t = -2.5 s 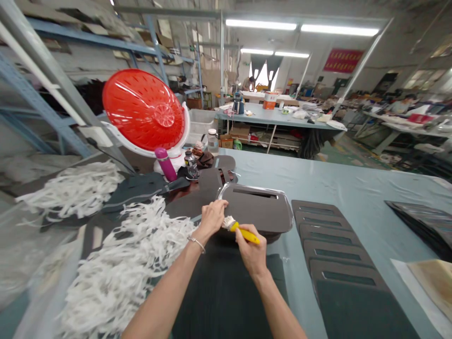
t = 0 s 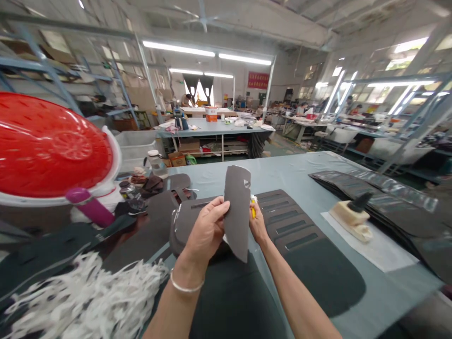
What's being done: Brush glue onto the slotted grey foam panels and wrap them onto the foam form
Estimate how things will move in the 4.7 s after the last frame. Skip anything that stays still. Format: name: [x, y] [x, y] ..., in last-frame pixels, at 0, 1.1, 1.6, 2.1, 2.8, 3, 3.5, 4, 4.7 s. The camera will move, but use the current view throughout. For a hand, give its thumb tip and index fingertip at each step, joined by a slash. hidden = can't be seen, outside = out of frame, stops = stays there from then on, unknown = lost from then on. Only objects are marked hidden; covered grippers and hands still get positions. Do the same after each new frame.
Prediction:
yellow-handled glue brush: [254, 208] [361, 250] [358, 249] [358, 249] [359, 249] [358, 249] [356, 245] [336, 247] [326, 262]
slotted grey foam panel: [237, 211] [332, 273] [331, 274] [329, 273] [329, 274] [329, 274] [330, 274] [323, 261] [323, 261]
dark green fabric sheet: [226, 301] [226, 301] [226, 301] [226, 301] [226, 301] [226, 301] [226, 301] [263, 318] [377, 296]
left hand: [229, 203]/[233, 199] [312, 277]/[303, 279] [308, 281]/[304, 281] [303, 281]/[300, 283] [307, 283]/[304, 283] [307, 283]/[304, 283] [308, 283]/[304, 282] [244, 296]/[227, 301] [368, 273]/[337, 257]
right hand: [248, 207]/[247, 208] [352, 252]/[352, 251] [349, 252]/[350, 250] [349, 252]/[351, 251] [351, 253]/[351, 251] [351, 253]/[351, 251] [350, 254]/[349, 250] [329, 258]/[328, 252] [326, 267]/[318, 265]

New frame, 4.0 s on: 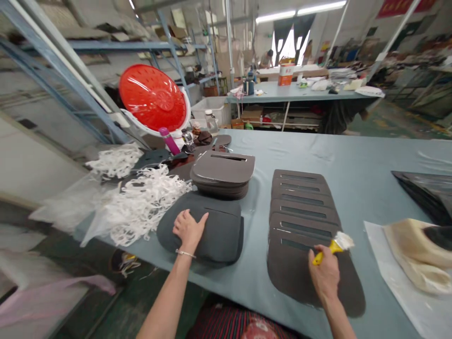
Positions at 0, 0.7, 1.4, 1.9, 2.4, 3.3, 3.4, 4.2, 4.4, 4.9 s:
yellow-handled glue brush: [332, 249] [292, 243] [386, 291] [387, 284] [387, 272] [188, 149] [191, 145] [245, 166] [208, 162] [227, 157]
dark green fabric sheet: [203, 227] [258, 260] [308, 290] [310, 295] [313, 281] hidden hidden [316, 292] stops
left hand: [205, 214]/[195, 211] [287, 248]/[281, 229] [284, 273]/[277, 256] [282, 279]/[282, 270] [265, 244]/[266, 233] [214, 177]/[211, 168] [214, 177]/[211, 168] [209, 174]/[210, 167] [195, 160]/[200, 158] [196, 162]/[201, 161]
right hand: [313, 251]/[318, 248] [284, 243]/[284, 241] [366, 290]/[365, 290] [362, 284]/[369, 285] [356, 264]/[366, 259] [187, 146]/[190, 148] [189, 144]/[191, 146] [244, 160]/[245, 167] [206, 160]/[208, 164] [223, 153]/[225, 157]

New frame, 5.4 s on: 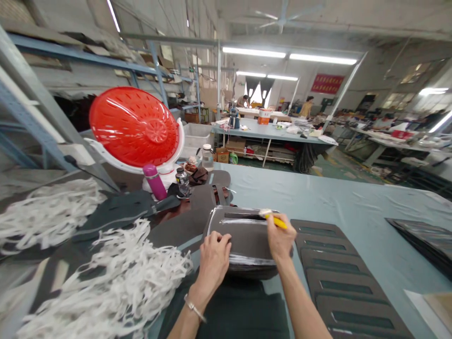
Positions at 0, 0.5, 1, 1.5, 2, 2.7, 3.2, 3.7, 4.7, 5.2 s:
yellow-handled glue brush: [273, 219] [305, 224] [314, 239] outside outside outside outside outside outside outside
slotted grey foam panel: [247, 236] [249, 236] [279, 231] [344, 331] outside outside outside outside outside outside
left hand: [228, 244]/[231, 238] [238, 240]/[237, 239] [293, 230]/[286, 229] outside/[358, 306] outside outside outside outside outside outside
right hand: [270, 219]/[268, 219] [301, 222]/[298, 221] [305, 237]/[298, 235] unknown

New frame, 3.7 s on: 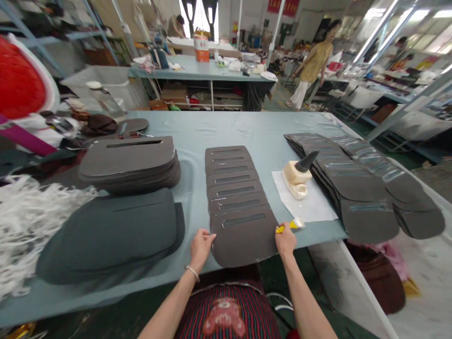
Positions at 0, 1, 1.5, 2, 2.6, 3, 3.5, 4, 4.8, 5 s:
yellow-handled glue brush: [290, 226] [288, 225] [287, 223] [232, 223] [242, 218] [275, 211] [233, 223] [232, 211] [318, 190] [311, 190]
left hand: [214, 235]/[209, 235] [215, 235]/[210, 237] [214, 239]/[211, 237] [218, 251]/[216, 240] [220, 249]/[218, 239] [222, 247]/[220, 237] [222, 249]/[220, 237] [223, 235]/[221, 226] [212, 235]/[211, 237] [212, 238]/[209, 244]
right hand: [279, 227]/[281, 228] [278, 226]/[280, 226] [276, 222]/[279, 220] [235, 220]/[235, 222] [241, 216]/[240, 218] [274, 209]/[272, 213] [238, 220]/[236, 222] [234, 208]/[233, 210] [318, 189]/[313, 192] [311, 188]/[308, 190]

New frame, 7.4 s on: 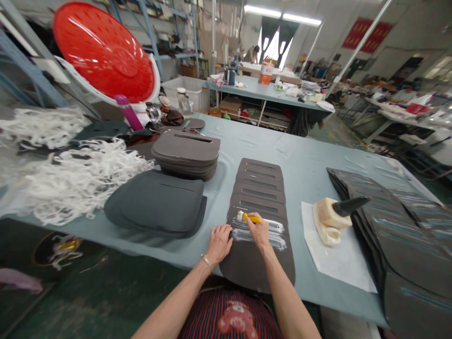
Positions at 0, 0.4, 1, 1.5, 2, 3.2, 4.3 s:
yellow-handled glue brush: [249, 218] [254, 225] [247, 206] [263, 201] [288, 209] [257, 209] [280, 196]
left hand: [232, 239]/[235, 232] [231, 238]/[235, 232] [235, 219]/[237, 214] [237, 211]/[238, 209] [239, 212]/[240, 207] [242, 213]/[243, 208] [237, 198]/[239, 197]
right hand: [256, 217]/[255, 218] [255, 223]/[254, 224] [250, 206]/[249, 206] [265, 202]/[263, 202] [289, 207]/[287, 209] [262, 209]/[258, 210] [283, 195]/[282, 197]

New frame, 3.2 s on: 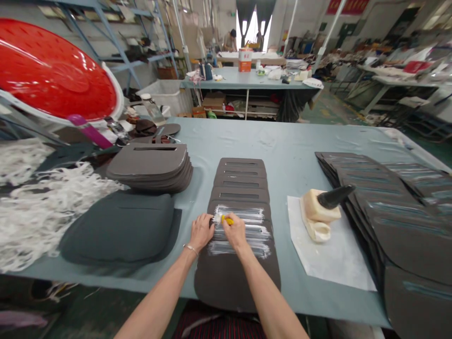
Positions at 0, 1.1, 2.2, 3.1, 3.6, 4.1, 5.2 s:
yellow-handled glue brush: [225, 219] [253, 198] hidden [249, 187] [252, 186] [250, 177] [229, 174]
left hand: [213, 224]/[215, 219] [207, 208]/[211, 206] [201, 201]/[202, 200] [208, 198]/[210, 195] [209, 194]/[210, 192] [210, 185]/[212, 182] [206, 186]/[209, 182]
right hand: [229, 219]/[227, 220] [256, 197]/[257, 199] unknown

